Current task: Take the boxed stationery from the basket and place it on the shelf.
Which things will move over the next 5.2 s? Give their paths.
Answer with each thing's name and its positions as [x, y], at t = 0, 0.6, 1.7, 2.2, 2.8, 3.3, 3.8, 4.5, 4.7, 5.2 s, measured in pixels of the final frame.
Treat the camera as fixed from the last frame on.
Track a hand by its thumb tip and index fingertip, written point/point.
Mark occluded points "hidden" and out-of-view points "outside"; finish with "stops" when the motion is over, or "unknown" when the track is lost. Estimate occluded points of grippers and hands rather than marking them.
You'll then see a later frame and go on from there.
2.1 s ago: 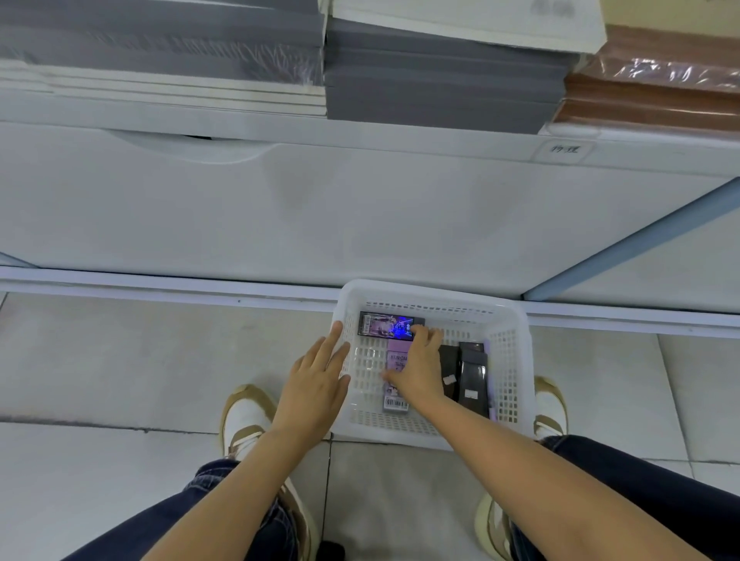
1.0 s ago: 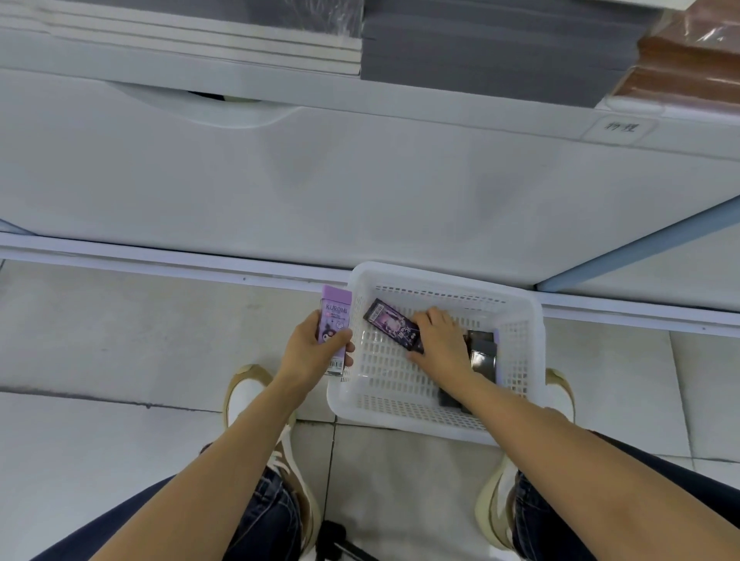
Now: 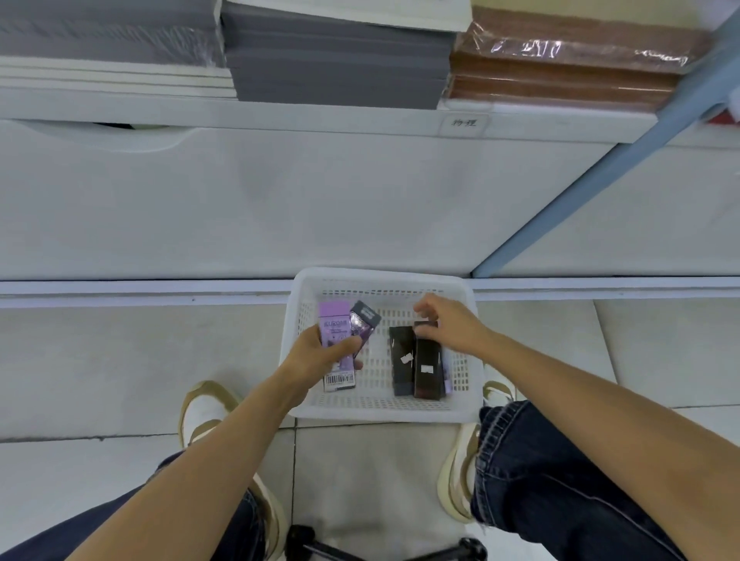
purple Kuromi stationery box: [336, 344] [318, 340] [77, 18] hidden hidden hidden hidden hidden hidden hidden
black box with purple holographic print: [360, 327] [334, 310] outside hidden hidden hidden hidden hidden hidden hidden
black box with orange print: [428, 361] [402, 349] hidden hidden hidden hidden hidden hidden hidden hidden
left hand: [360, 337]/[360, 334] [342, 338]/[341, 329] [61, 58]/outside unknown
right hand: [414, 328]/[414, 310] [397, 309]/[394, 308] unknown

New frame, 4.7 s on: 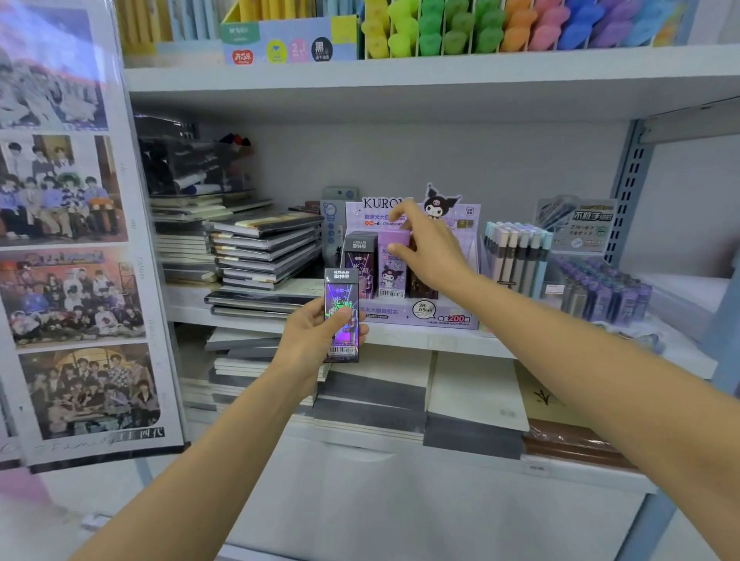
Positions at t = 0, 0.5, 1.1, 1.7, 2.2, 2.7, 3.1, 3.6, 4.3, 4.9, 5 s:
black box with purple holographic print: [341, 315] [357, 313] [452, 241] [427, 269] [419, 265] stops
left hand: [348, 309]/[353, 303] [364, 309]/[368, 300] [419, 331]/[408, 283] [408, 335]/[410, 294] [409, 339]/[410, 296] [504, 530]/[511, 524] outside outside outside outside outside
right hand: [391, 246]/[391, 226] [400, 230]/[394, 223] [470, 221]/[465, 210] [430, 244]/[422, 233] [433, 271]/[426, 240] [559, 559]/outside outside outside outside outside outside

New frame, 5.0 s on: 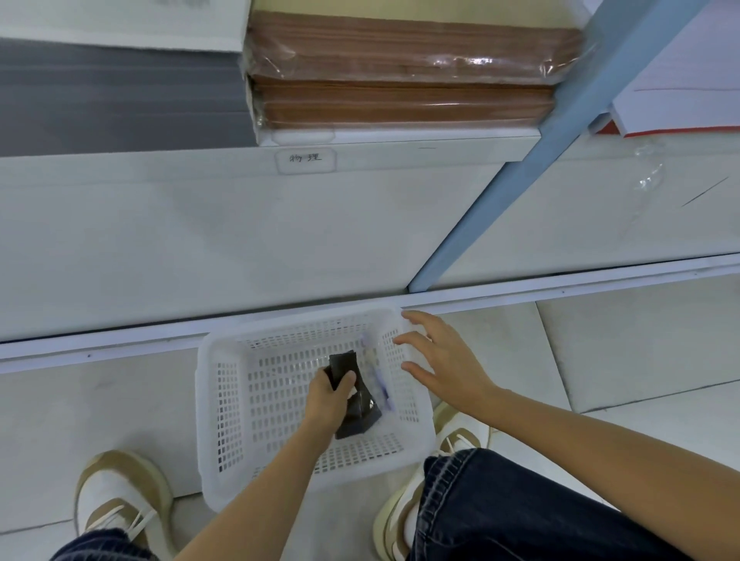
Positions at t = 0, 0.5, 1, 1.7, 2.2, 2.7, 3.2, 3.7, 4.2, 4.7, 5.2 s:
black box with orange print: [353, 391] [302, 398] [286, 382] outside hidden hidden hidden hidden hidden hidden hidden
black box with orange print: [361, 419] [295, 431] [269, 438] outside hidden hidden hidden hidden hidden hidden hidden
slim lavender pen: [379, 379] [324, 367] [272, 354] hidden hidden hidden hidden hidden hidden hidden hidden
left hand: [348, 371]/[344, 371] [306, 374]/[297, 372] [290, 342]/[289, 342] [101, 255]/[34, 248] unknown
right hand: [402, 363]/[398, 340] [368, 361]/[364, 348] [296, 343]/[291, 342] [258, 314]/[211, 231] unknown

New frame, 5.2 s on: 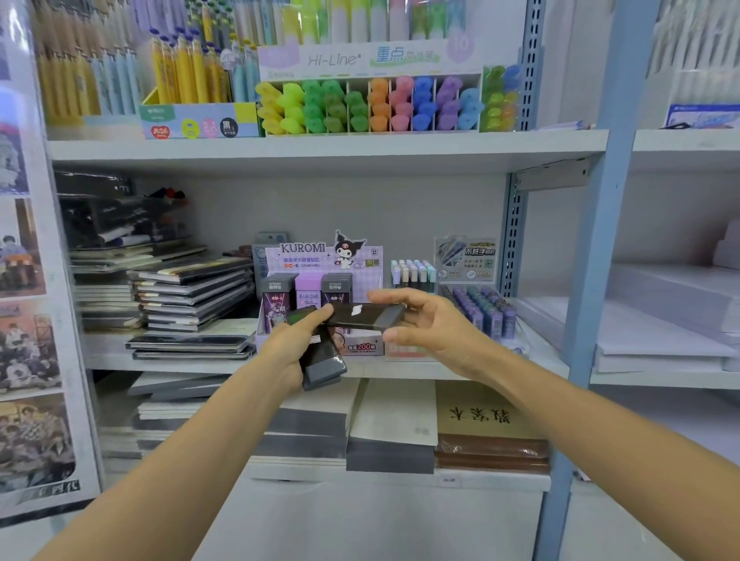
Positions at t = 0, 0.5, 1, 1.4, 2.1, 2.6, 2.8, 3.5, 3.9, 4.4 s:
black box with orange print: [364, 316] [379, 253] [364, 284] [363, 291] [364, 292] [365, 303] stops
black box with orange print: [320, 352] [321, 327] [315, 315] [316, 316] [320, 317] [322, 316] [329, 314] [329, 264] [337, 286] [372, 266]
black box with orange print: hidden [305, 349] [294, 317] [294, 319] [297, 321] [297, 321] [308, 322] [297, 309] [301, 314] [310, 317]
left hand: [337, 308]/[330, 318] [320, 308]/[330, 305] [318, 298]/[314, 293] [320, 300]/[316, 293] [323, 301]/[321, 296] [325, 299]/[321, 294] [334, 297]/[329, 291] [276, 250]/[316, 279] [334, 288]/[320, 281] [317, 297]/[319, 289]
right hand: [382, 334]/[372, 299] [386, 228]/[387, 227] [363, 267]/[366, 265] [359, 270]/[360, 262] [373, 273]/[369, 264] [352, 259]/[353, 258] [330, 274]/[323, 261] [360, 263]/[353, 265] [347, 262]/[345, 245] [373, 243]/[371, 233]

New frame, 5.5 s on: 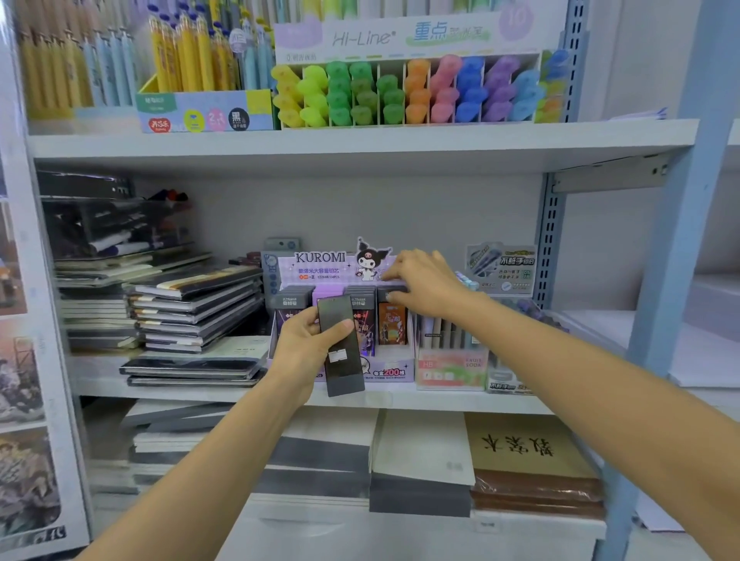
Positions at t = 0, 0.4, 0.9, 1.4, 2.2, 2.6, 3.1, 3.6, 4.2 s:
black box with orange print: [392, 315] [395, 319] [401, 327] hidden hidden hidden hidden hidden hidden
black box with orange print: [340, 345] [364, 315] [406, 287] [393, 313] [392, 321] hidden hidden hidden [393, 318]
left hand: [350, 322]/[348, 309] [361, 293]/[351, 286] [356, 300]/[360, 311] [353, 399]/[360, 349] [352, 398]/[358, 347] [296, 317]/[297, 275] [313, 296]/[315, 283] [338, 293]/[338, 281] [387, 369]/[396, 352]
right hand: [386, 289]/[381, 276] [371, 368]/[381, 308] [425, 272]/[420, 258] [388, 288]/[386, 276] [396, 288]/[392, 284] [338, 311]/[344, 265] [342, 319]/[346, 286] [353, 321]/[352, 289] [398, 306]/[412, 271]

